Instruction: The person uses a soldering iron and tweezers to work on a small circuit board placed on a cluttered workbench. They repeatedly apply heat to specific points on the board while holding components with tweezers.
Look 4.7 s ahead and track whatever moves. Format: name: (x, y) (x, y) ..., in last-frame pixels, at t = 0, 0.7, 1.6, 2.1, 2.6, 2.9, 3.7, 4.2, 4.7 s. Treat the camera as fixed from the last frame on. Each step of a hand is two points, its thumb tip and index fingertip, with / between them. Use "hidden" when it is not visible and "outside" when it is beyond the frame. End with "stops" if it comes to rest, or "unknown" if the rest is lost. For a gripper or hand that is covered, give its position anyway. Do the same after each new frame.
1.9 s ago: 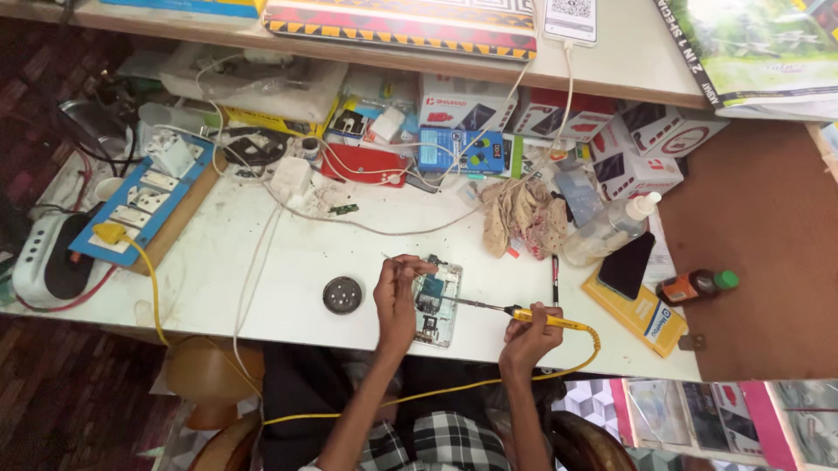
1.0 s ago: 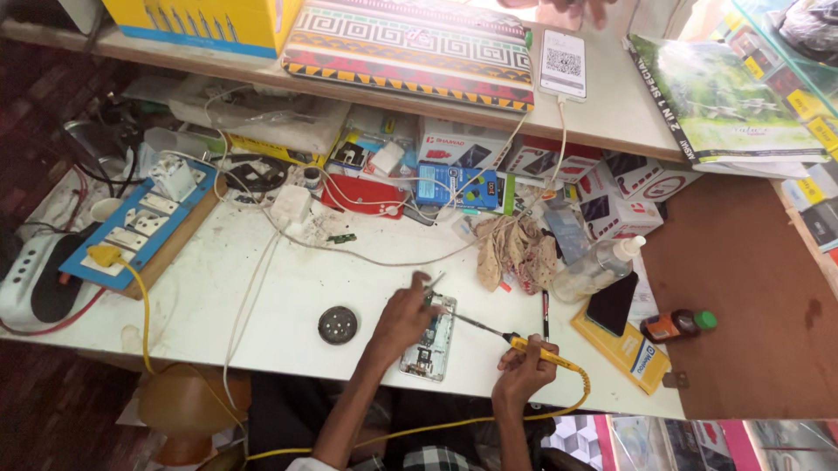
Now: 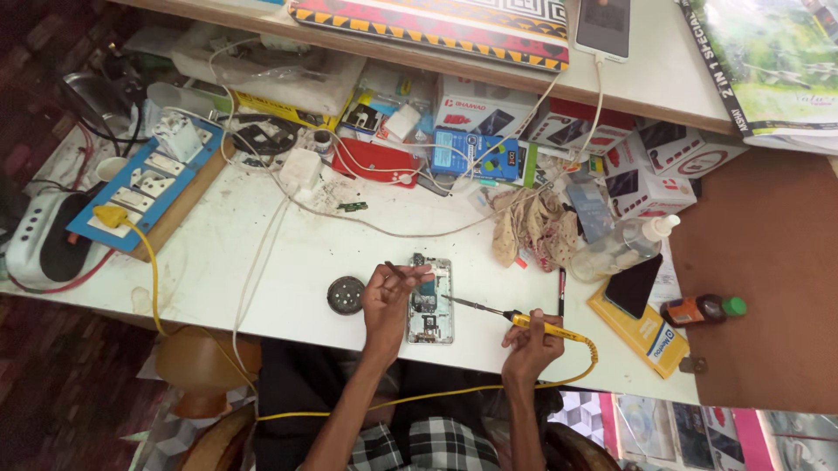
metal tweezers: (403, 275) (396, 273) (415, 279) (411, 276) (415, 279) (417, 288) (415, 289) (408, 286) (408, 287)
left hand: (414, 275)/(414, 271) (410, 277)/(408, 271) (415, 279)/(426, 277) (412, 279)/(418, 283) (414, 283)/(421, 283) (424, 288)/(432, 288) (417, 290)/(428, 291) (407, 288)/(425, 282) (408, 289)/(422, 289)

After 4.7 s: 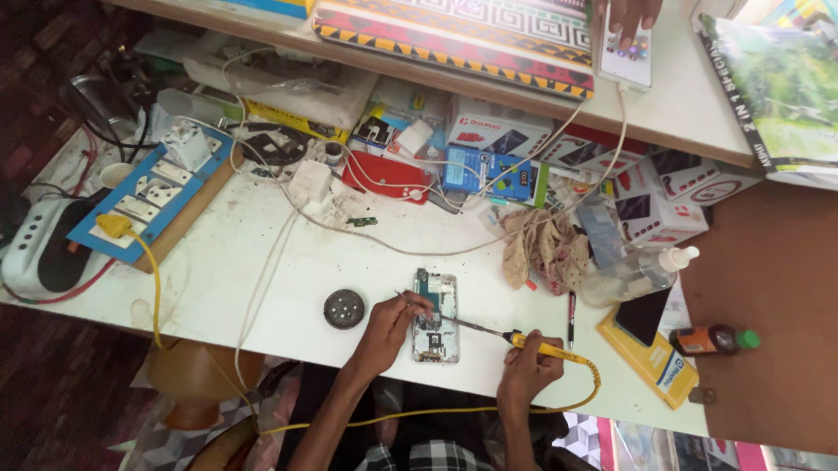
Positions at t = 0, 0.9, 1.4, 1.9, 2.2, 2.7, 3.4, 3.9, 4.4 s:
metal tweezers: (414, 305) (411, 306) (409, 307) (411, 308) (411, 307) (411, 308) (409, 305) (408, 305) (395, 303)
left hand: (413, 308)/(427, 308) (408, 305)/(424, 309) (410, 302)/(422, 315) (411, 304)/(421, 316) (412, 305)/(422, 315) (412, 305)/(421, 314) (412, 303)/(422, 314) (413, 301)/(427, 311) (391, 295)/(408, 299)

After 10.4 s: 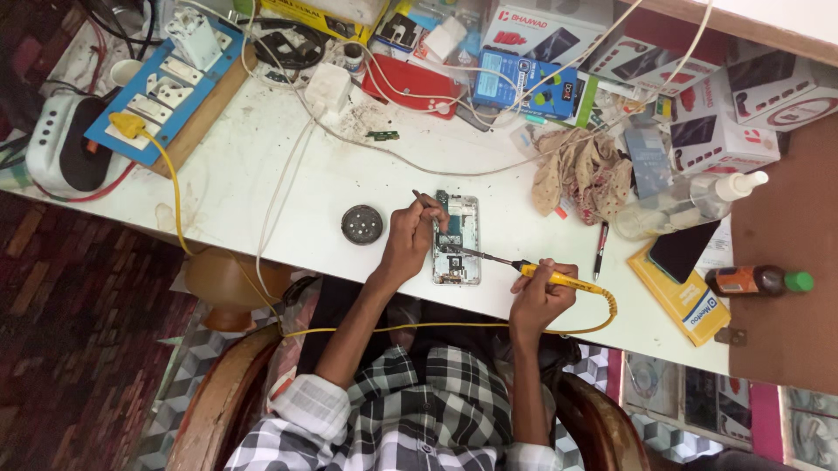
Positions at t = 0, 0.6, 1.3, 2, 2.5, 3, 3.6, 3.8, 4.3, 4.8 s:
right hand: (548, 260)/(544, 270) (543, 263)/(539, 273) (546, 263)/(541, 272) (557, 268)/(550, 278) (556, 267)/(547, 277) (555, 267)/(547, 277) (555, 268)/(547, 277) (562, 272)/(549, 278) (553, 269)/(545, 278) (533, 274)/(533, 281)

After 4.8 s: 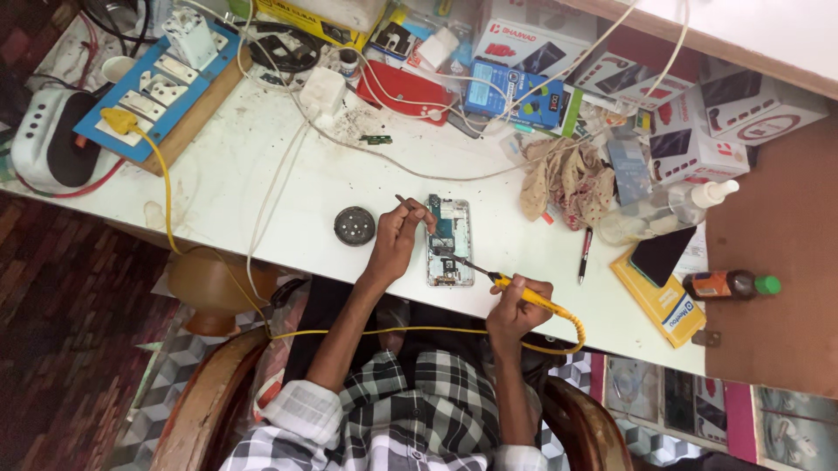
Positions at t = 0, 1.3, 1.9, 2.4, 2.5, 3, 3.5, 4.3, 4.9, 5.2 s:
yellow soldering iron: (504, 283) (452, 303) (445, 304) (433, 299) (432, 301) (431, 303) (429, 306) (436, 307) (451, 308) (458, 305)
right hand: (519, 276)/(519, 283) (446, 303)/(460, 304) (438, 303)/(449, 305) (430, 298)/(437, 300) (429, 300)/(434, 307) (431, 298)/(435, 306) (430, 301)/(433, 307) (439, 302)/(443, 314) (455, 303)/(460, 318) (464, 298)/(465, 323)

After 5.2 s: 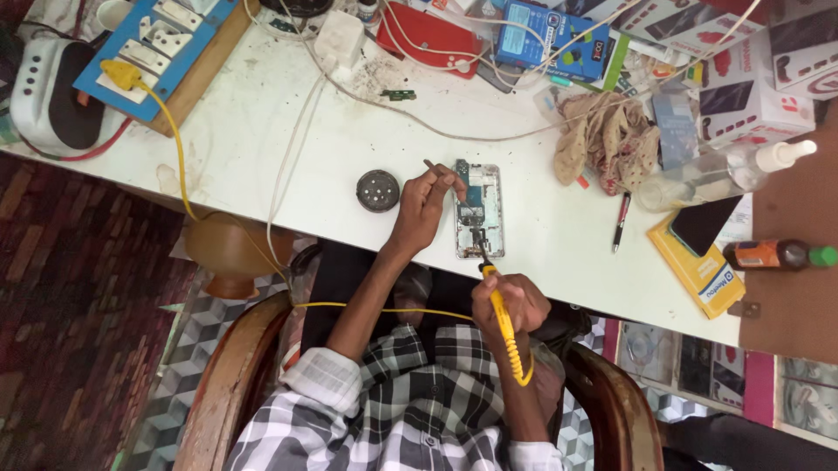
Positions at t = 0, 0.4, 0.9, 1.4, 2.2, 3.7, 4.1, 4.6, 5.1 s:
yellow soldering iron: (490, 276) (502, 271) (498, 271) (522, 267) (561, 258) (557, 252) (566, 256) (575, 258) (575, 261)
metal tweezers: (443, 177) (442, 177) (442, 176) (440, 177) (439, 176) (440, 174) (446, 180) (439, 212) (438, 197)
left hand: (449, 175)/(462, 192) (450, 173)/(463, 190) (449, 173)/(460, 190) (449, 173)/(461, 192) (447, 170)/(458, 192) (445, 169)/(458, 189) (447, 166)/(458, 187) (432, 196)/(451, 204) (441, 202)/(451, 196)
right hand: (497, 269)/(497, 294) (510, 264)/(511, 292) (506, 267)/(506, 290) (537, 263)/(533, 286) (589, 254)/(578, 260) (583, 246)/(567, 256) (589, 255)/(577, 259) (602, 256)/(580, 263) (603, 259)/(579, 266)

